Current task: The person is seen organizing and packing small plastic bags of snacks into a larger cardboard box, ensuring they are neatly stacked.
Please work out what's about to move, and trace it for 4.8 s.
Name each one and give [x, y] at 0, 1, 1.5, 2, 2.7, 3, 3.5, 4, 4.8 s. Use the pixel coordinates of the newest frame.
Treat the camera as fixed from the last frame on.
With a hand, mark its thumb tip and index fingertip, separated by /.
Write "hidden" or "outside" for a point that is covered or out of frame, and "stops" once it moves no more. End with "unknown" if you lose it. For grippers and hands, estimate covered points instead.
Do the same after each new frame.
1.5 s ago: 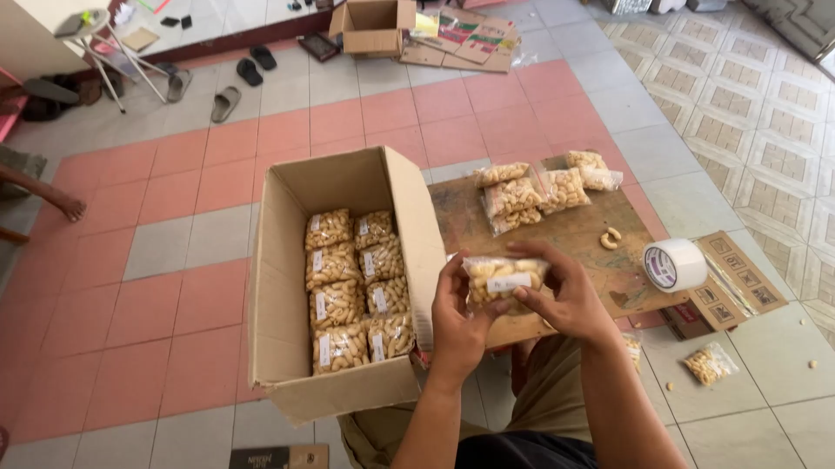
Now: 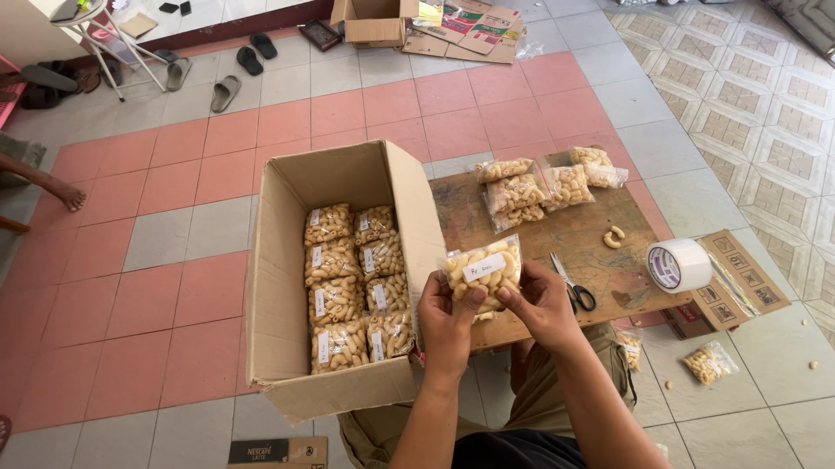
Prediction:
left hand: [484, 289]/[469, 276] [490, 295]/[470, 273] [500, 299]/[469, 267] [501, 304]/[470, 271] [494, 300]/[472, 274] [493, 296]/[477, 273] [495, 300]/[473, 268] [486, 294]/[463, 269] [489, 301]/[458, 269]
right hand: [497, 289]/[499, 280] [506, 282]/[500, 272] [503, 284]/[499, 265] [501, 287]/[500, 268] [496, 280]/[494, 276] [500, 277]/[500, 278] [502, 279]/[500, 270] [499, 280]/[494, 267] [500, 277]/[496, 261]

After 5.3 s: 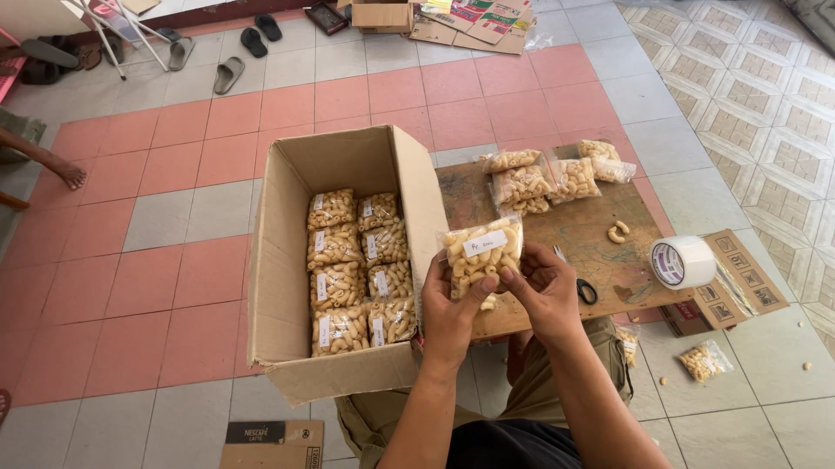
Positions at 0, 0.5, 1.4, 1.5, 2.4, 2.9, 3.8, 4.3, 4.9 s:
left hand: [488, 281]/[467, 251] [501, 291]/[475, 254] [491, 275]/[476, 251] [493, 276]/[476, 251] [479, 278]/[465, 251] [490, 281]/[475, 267] [480, 277]/[467, 252] [486, 278]/[469, 268] [500, 288]/[470, 254]

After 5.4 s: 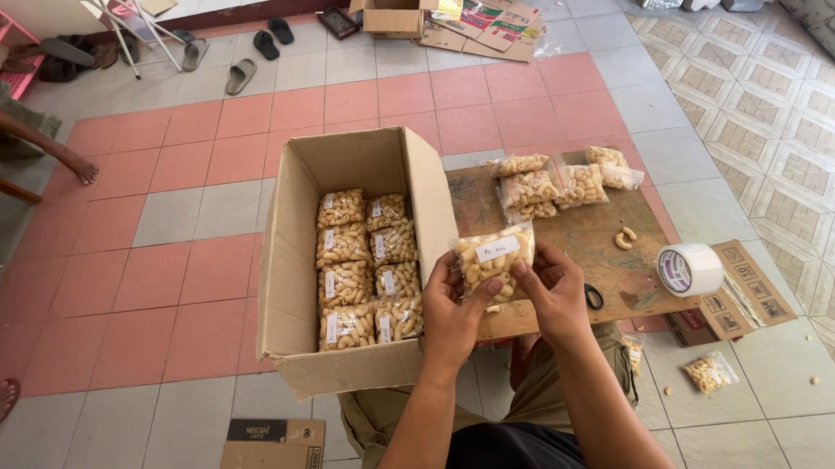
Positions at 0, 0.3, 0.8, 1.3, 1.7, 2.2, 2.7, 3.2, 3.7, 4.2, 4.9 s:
clear snack bag with white price label: [496, 259] [493, 255] [436, 260] [370, 236] [365, 245] [392, 274] [397, 279] [388, 277] [386, 274] [391, 273] [399, 273]
left hand: [501, 284]/[476, 250] [496, 280]/[476, 253] [434, 286]/[393, 241] [345, 260]/[302, 225] [316, 274]/[310, 242] [332, 299]/[327, 264] [334, 301]/[328, 266] [339, 303]/[333, 270] [339, 286]/[332, 264] [401, 234]/[397, 208] [534, 211]/[526, 198]
right hand: [516, 261]/[512, 243] [512, 257]/[513, 231] [455, 261]/[456, 229] [376, 228]/[375, 196] [345, 233]/[346, 217] [391, 262]/[369, 241] [406, 275]/[405, 273] [400, 259]/[376, 277] [381, 254]/[367, 261] [444, 209]/[429, 196] [522, 215]/[527, 172]

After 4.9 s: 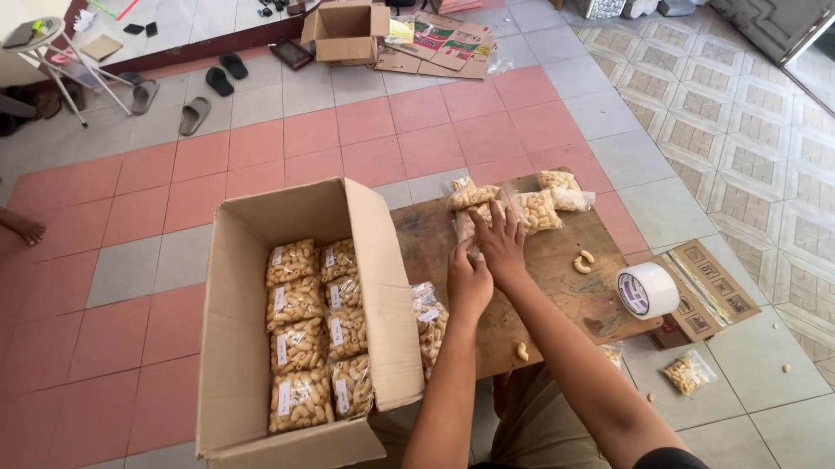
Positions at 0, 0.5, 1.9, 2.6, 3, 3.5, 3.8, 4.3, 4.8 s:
clear zip bag of curly snacks with label: [478, 219] [470, 226] [500, 320] [494, 322] [477, 334] [479, 333] [476, 339] [481, 356] [482, 368]
clear bag of curly snacks: [475, 197] [470, 202] [473, 305] stops
left hand: [481, 259]/[473, 243] [478, 235]/[458, 236] [488, 343]/[482, 331] [476, 329]/[476, 334] [475, 346]/[477, 342] [471, 351]/[473, 351] [469, 350]/[470, 344] [460, 352]/[458, 343] [456, 362]/[452, 343]
right hand: [474, 257]/[475, 213] [478, 254]/[477, 236] [513, 333]/[520, 292] [517, 323]/[511, 328] [504, 321]/[493, 348] [494, 327]/[491, 338] [476, 347]/[482, 344] [480, 351]/[485, 353] [501, 333]/[492, 336]

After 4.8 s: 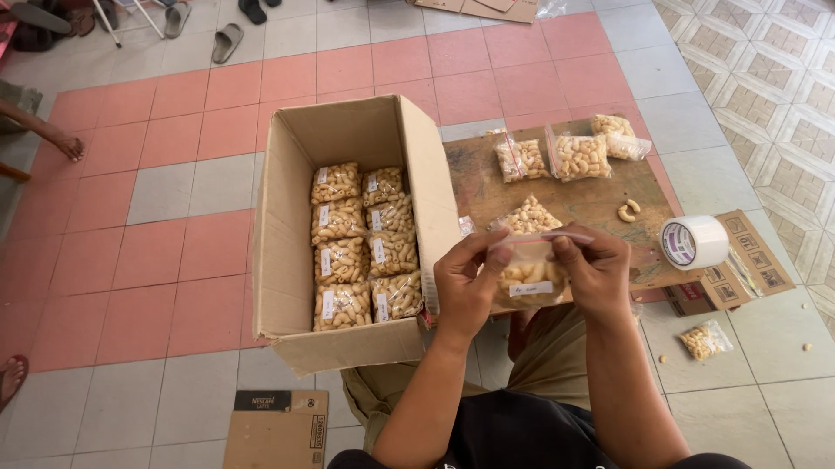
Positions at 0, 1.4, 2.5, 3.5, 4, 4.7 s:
clear zip bag of curly snacks with label: [530, 270] [517, 253] [525, 249] [512, 247] [516, 241] [520, 233]
left hand: [513, 252]/[510, 236] [510, 256]/[506, 245] [530, 280]/[487, 230] [524, 281]/[492, 226] [525, 272]/[485, 212] [515, 249]/[502, 222]
right hand: [555, 234]/[544, 239] [546, 238]/[536, 244] [551, 260]/[554, 249] [523, 260]/[547, 197] [520, 259]/[528, 235] [557, 223]/[538, 224]

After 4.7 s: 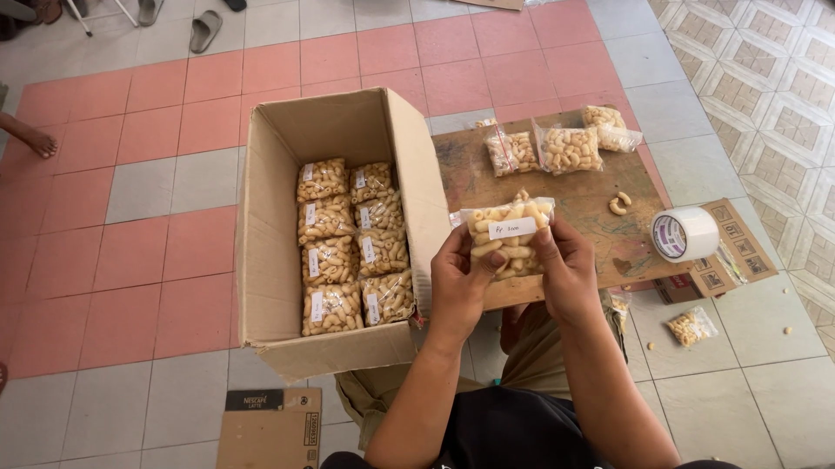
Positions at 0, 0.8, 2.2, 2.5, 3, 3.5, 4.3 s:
clear zip bag of curly snacks with label: [509, 234] [493, 237] [491, 233] [490, 233] [496, 231] [497, 231] [489, 234]
left hand: [504, 252]/[490, 224] [487, 249]/[465, 231] [491, 251]/[471, 230] [482, 251]/[465, 231] [502, 271]/[468, 222] [495, 259]/[472, 227] [497, 264]/[465, 227]
right hand: [545, 224]/[527, 225] [501, 263]/[506, 224] [508, 250]/[509, 225] [504, 254]/[504, 224] [517, 247]/[519, 228] [515, 252]/[517, 226] [509, 258]/[508, 221]

